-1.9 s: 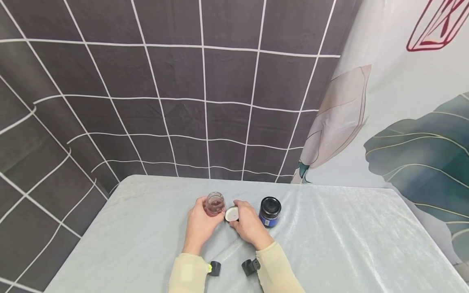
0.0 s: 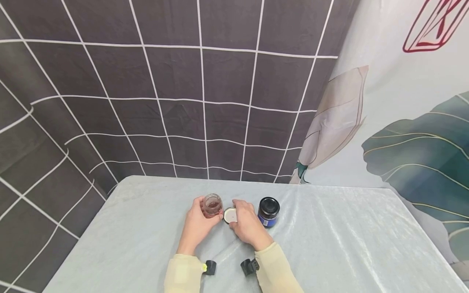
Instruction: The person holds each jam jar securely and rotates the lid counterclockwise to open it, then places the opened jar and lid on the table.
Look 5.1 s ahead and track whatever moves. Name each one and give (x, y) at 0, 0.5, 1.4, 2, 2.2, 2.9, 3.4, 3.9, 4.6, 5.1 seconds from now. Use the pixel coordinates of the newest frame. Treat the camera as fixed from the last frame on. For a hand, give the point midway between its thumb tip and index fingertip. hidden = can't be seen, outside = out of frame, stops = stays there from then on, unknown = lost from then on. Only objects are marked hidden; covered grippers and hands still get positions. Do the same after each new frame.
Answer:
left hand: (215, 207) (214, 203) (212, 197) (217, 196) (220, 195) (231, 197) (238, 200) (244, 202) (255, 208) (255, 211)
right hand: (235, 214) (235, 210) (243, 203) (250, 201) (252, 201) (264, 201) (269, 201) stops

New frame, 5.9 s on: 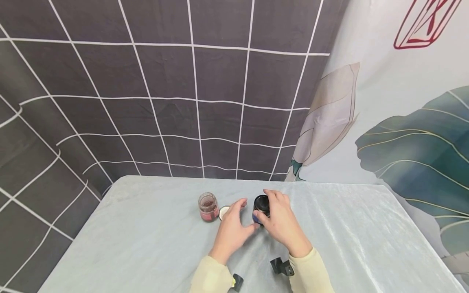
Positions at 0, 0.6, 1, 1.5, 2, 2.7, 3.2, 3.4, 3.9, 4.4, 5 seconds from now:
left hand: (255, 212) (262, 211) (262, 211) (264, 210) (264, 209) stops

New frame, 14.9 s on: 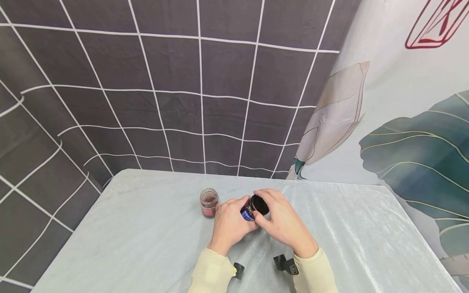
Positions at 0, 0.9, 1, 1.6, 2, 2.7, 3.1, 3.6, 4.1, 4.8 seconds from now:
black jar lid with white lining: (260, 204) (260, 206) (260, 206) (261, 205) (262, 205) (263, 204) (263, 203) (265, 202) (268, 201) (273, 200)
right hand: (258, 204) (257, 206) (258, 206) (259, 206) (259, 206) (260, 204) (260, 204) (264, 202) (267, 201) (273, 200)

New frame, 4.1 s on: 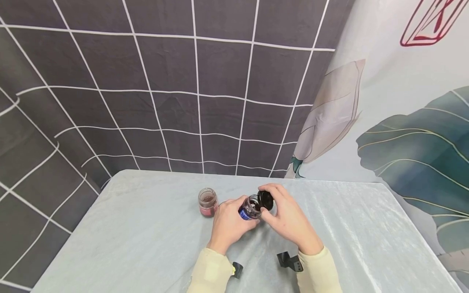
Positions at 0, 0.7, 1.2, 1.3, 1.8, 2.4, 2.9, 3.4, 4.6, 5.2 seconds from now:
black jar lid with white lining: (265, 199) (271, 198) (275, 197) (275, 197) (275, 197) (276, 198) (276, 199) (276, 200) (274, 204) (272, 206)
right hand: (264, 200) (271, 199) (275, 196) (275, 196) (276, 197) (276, 198) (276, 198) (276, 199) (276, 204) (274, 208)

